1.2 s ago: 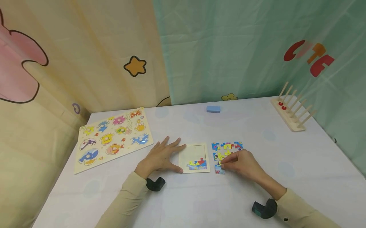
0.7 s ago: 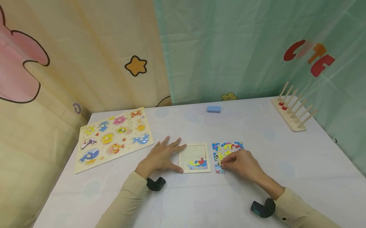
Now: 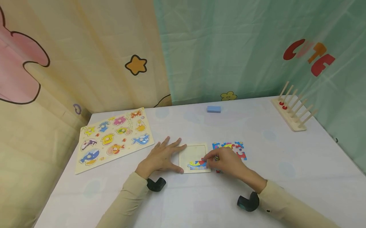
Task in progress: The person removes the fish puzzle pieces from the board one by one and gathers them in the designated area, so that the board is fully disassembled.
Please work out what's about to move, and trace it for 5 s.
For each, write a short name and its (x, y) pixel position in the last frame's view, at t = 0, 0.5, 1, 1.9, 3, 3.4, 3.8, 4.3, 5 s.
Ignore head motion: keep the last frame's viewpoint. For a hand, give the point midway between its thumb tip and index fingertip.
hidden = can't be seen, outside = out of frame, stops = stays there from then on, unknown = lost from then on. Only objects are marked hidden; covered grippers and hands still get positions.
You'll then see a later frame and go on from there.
yellow and blue jigsaw piece: (194, 165) (194, 165) (195, 165) (199, 165) (231, 168) stops
right hand: (205, 164) (197, 168) (198, 168) (204, 163) (235, 167) (235, 168) (234, 164) (213, 161) (202, 161)

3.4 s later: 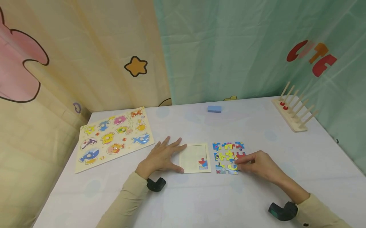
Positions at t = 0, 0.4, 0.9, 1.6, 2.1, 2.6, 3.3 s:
red and blue jigsaw piece: (203, 163) (203, 163) (203, 163) (203, 164) (203, 164) (202, 164) (230, 163)
right hand: (236, 168) (235, 165) (213, 161) (203, 160) (202, 161) (203, 162) (228, 162)

